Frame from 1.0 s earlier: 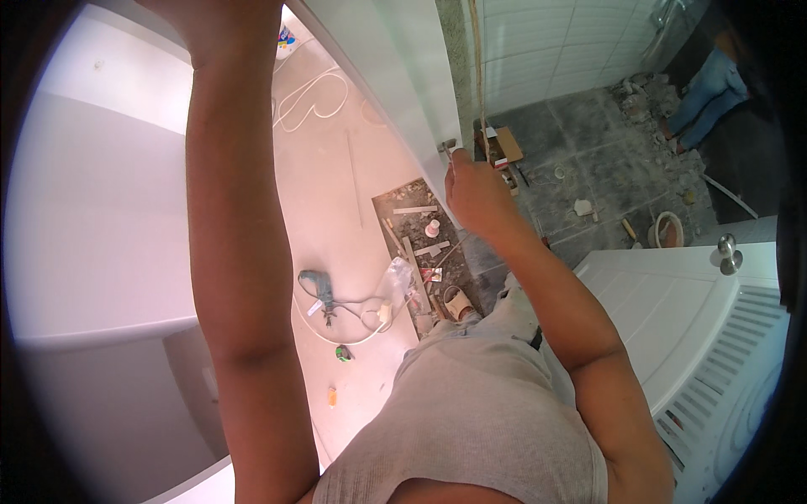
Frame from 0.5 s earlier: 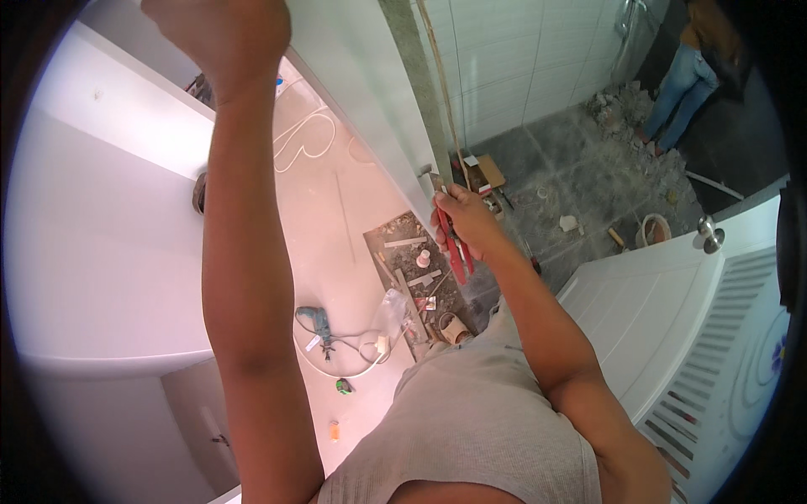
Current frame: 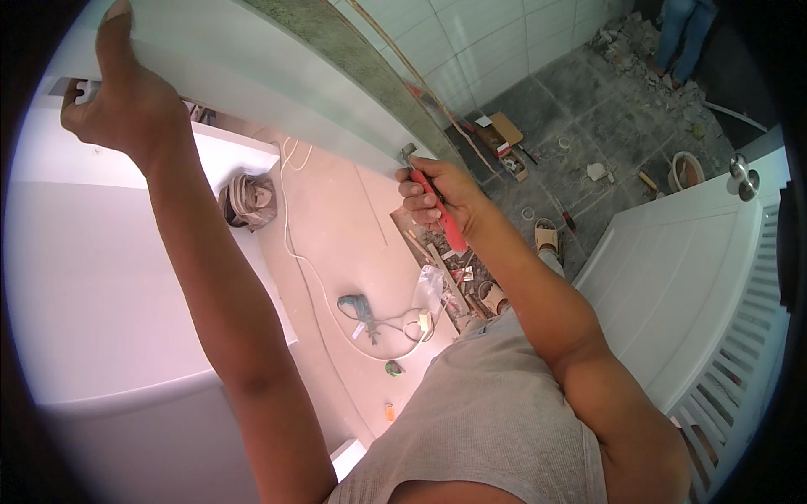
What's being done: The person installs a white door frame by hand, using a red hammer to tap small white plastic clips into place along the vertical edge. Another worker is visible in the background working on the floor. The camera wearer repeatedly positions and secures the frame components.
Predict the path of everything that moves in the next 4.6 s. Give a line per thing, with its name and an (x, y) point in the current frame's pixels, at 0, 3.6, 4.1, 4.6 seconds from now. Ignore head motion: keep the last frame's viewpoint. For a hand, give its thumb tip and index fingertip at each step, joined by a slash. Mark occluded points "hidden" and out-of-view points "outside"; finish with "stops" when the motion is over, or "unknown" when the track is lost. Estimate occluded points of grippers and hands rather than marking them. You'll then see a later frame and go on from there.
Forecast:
red utility knife: (432, 202) (445, 159) (441, 184) (441, 171)
right hand: (412, 157)/(402, 176) (451, 174)/(457, 166) (444, 189)/(453, 180) (448, 179)/(454, 164)

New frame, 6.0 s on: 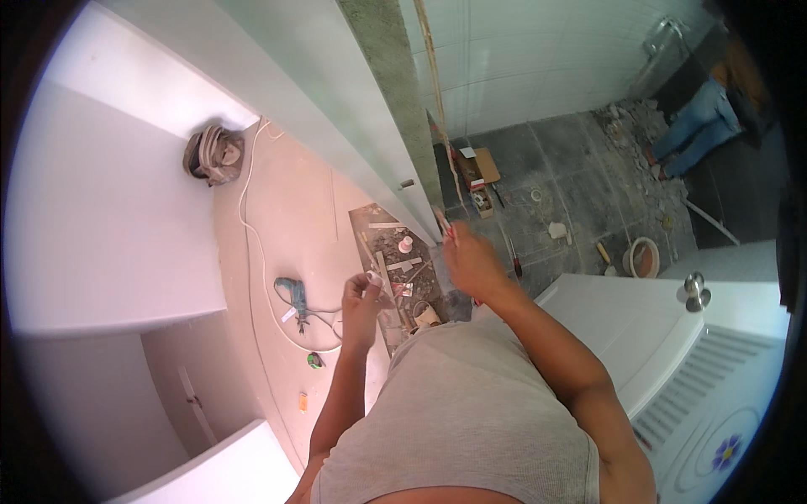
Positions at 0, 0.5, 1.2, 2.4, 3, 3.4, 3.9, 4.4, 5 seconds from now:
red utility knife: (450, 237) (435, 209) (454, 214) (438, 191) (428, 207) (425, 205) (430, 201) (433, 196) (423, 193)
small white plastic insert: (369, 277) (397, 258) (423, 222) (411, 186) (396, 198) (394, 200) (396, 196) (403, 187) (395, 176)
left hand: (375, 278)/(371, 275) (404, 262)/(393, 253) (409, 229)/(416, 228) (406, 197)/(414, 199) (396, 206)/(358, 212) (387, 212)/(347, 204) (396, 206)/(378, 186) (403, 195)/(369, 166) (391, 196)/(382, 175)
right hand: (447, 241)/(453, 238) (429, 216)/(432, 212) (438, 223)/(440, 212) (418, 195)/(427, 182) (411, 204)/(416, 196) (403, 207)/(412, 197) (402, 199)/(414, 185) (410, 190)/(421, 190) (400, 183)/(407, 186)

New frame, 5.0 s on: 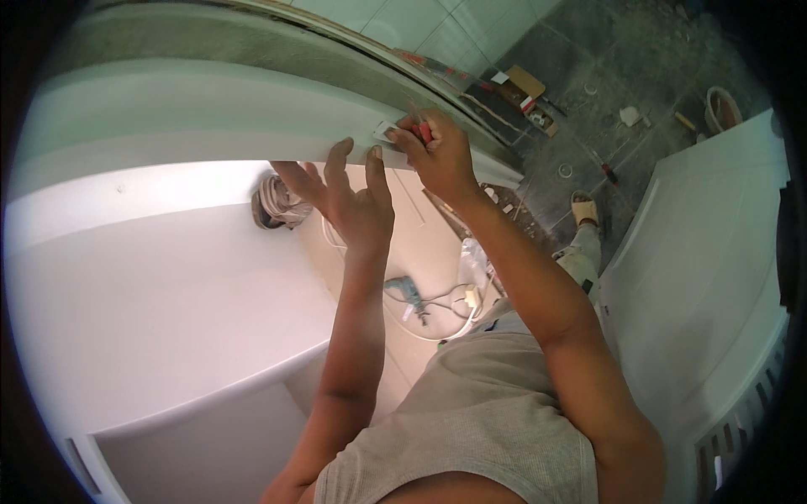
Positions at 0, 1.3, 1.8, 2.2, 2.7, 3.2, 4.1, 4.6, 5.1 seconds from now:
red utility knife: (425, 131) (413, 152) (411, 156) (448, 197) (444, 210) (437, 174) (442, 185) (419, 181) (434, 168)
small white plastic insert: (385, 131) (371, 140) (371, 144) (350, 174) (405, 267) (405, 235) (433, 230) (393, 238) (384, 273)
left hand: (377, 151)/(347, 137) (361, 147)/(346, 144) (361, 153)/(352, 147) (352, 187)/(341, 183) (398, 263)/(402, 246) (426, 226)/(417, 207) (461, 222)/(445, 204) (421, 224)/(406, 211) (408, 261)/(394, 246)
right hand: (393, 134)/(406, 133) (388, 144)/(397, 153) (383, 150)/(388, 154) (436, 151)/(430, 160) (424, 165)/(414, 176) (406, 136)/(393, 150) (401, 137)/(394, 165) (390, 138)/(367, 162) (397, 135)/(374, 149)

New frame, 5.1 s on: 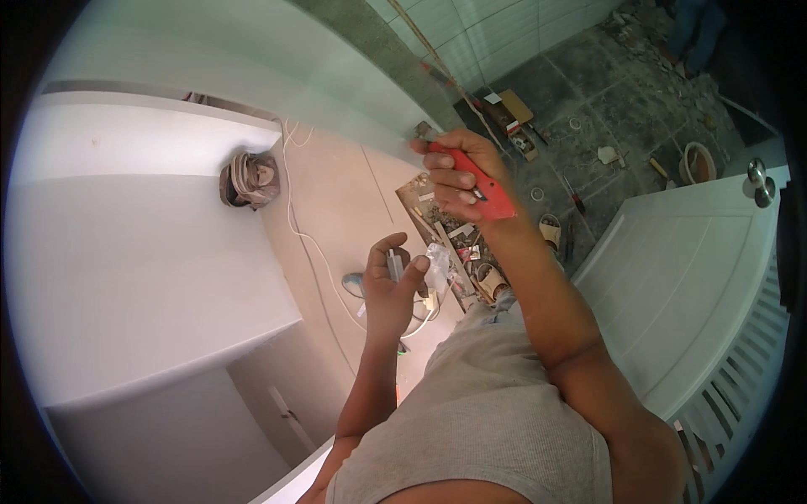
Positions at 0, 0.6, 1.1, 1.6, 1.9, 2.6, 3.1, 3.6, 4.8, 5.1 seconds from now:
red utility knife: (472, 175) (469, 213) (476, 176) (489, 182) (458, 150) (449, 136) (454, 134) (461, 152) (467, 135) (472, 151)
small white plastic insert: (395, 266) (411, 254) (415, 251) (422, 252) (431, 253) hidden hidden (299, 486) (356, 373) (381, 384)
left hand: (424, 257)/(404, 241) (435, 245)/(424, 233) (439, 241)/(427, 230) (445, 243)/(435, 232) (455, 246)/(447, 232) outside outside outside (361, 395)/(387, 387) (386, 399)/(410, 388)
right hand: (443, 137)/(418, 144) (452, 174)/(436, 176) (443, 137)/(430, 150) (469, 180)/(475, 172) (462, 174)/(466, 156) (458, 162)/(463, 148) (460, 152)/(467, 141) (473, 170)/(472, 148) (476, 159)/(474, 130) (474, 155)/(483, 146)

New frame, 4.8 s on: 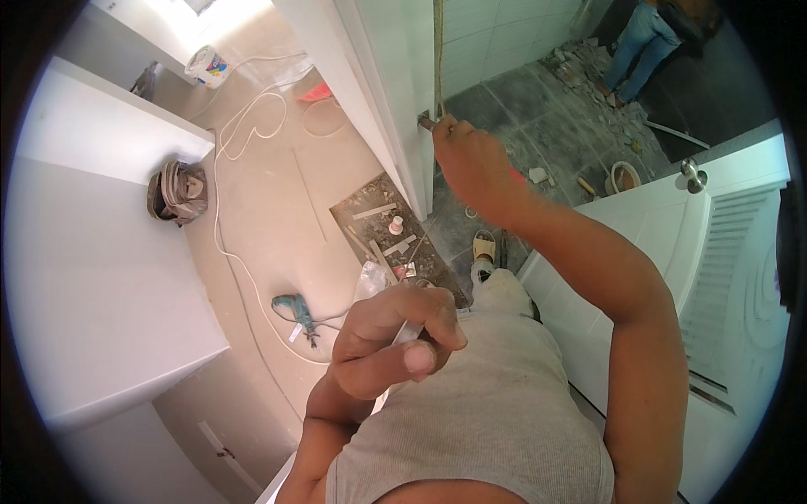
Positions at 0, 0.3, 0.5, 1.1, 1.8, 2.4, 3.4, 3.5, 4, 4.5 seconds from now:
red utility knife: (446, 131) (453, 144) (446, 140) (439, 192) (443, 196) (451, 191) (423, 148) (423, 145) (470, 180) (442, 221)
small white plastic insert: (409, 333) (420, 354) (426, 324) (407, 266) (447, 231) (458, 225) (442, 259) (439, 260) (413, 244) (394, 232)
left hand: (424, 356)/(447, 343) (434, 368)/(452, 353) (439, 333)/(451, 322) (423, 265)/(430, 263) (464, 228)/(467, 230) (473, 225)/(474, 226) (456, 260)/(462, 259) (453, 261)/(459, 259) (420, 243)/(431, 248) (401, 225)/(395, 218)
right hand: (453, 153)/(453, 127) (456, 147)/(463, 141) (442, 146)/(448, 148) (425, 149)/(421, 166) (419, 156)/(417, 172) (421, 156)/(419, 172) (428, 172)/(436, 165) (428, 168)/(435, 161) (452, 168)/(456, 177) (423, 231)/(427, 231)

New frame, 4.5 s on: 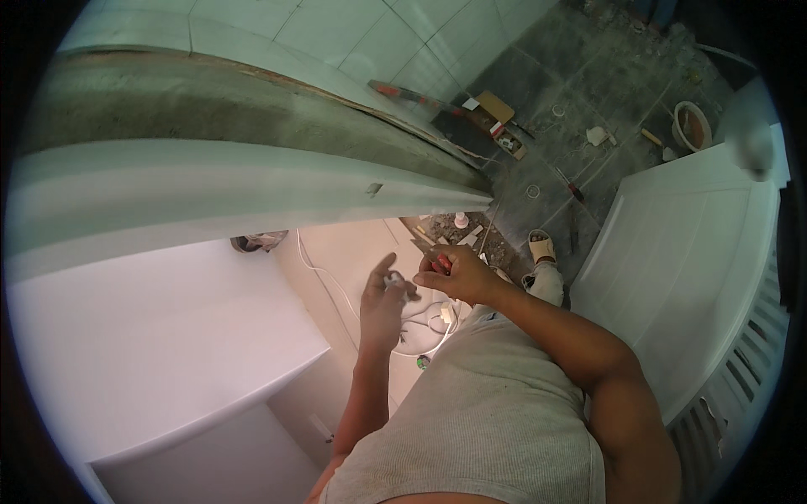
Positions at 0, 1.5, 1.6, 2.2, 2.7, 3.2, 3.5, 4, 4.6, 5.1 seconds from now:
red utility knife: (440, 263) (426, 188) (427, 188) (421, 203) (416, 199) (416, 196) (413, 204) (411, 194) (401, 173) (385, 128)
small white plastic insert: (395, 282) (385, 194) (385, 194) (385, 201) (381, 204) (377, 204) (375, 207) (374, 196) (371, 176) (355, 133)
left hand: (398, 277)/(397, 266) (385, 208)/(327, 201) (386, 206)/(330, 199) (384, 210)/(369, 200) (382, 212)/(362, 199) (373, 210)/(353, 198) (376, 214)/(359, 203) (373, 201)/(358, 192) (355, 182)/(331, 181) (341, 154)/(331, 157)
right hand: (418, 280)/(428, 275) (399, 199)/(403, 195) (399, 200)/(404, 195) (407, 202)/(400, 192) (406, 199)/(397, 191) (390, 202)/(392, 194) (397, 208)/(391, 195) (391, 198)/(395, 190) (380, 179)/(382, 174) (365, 134)/(372, 130)

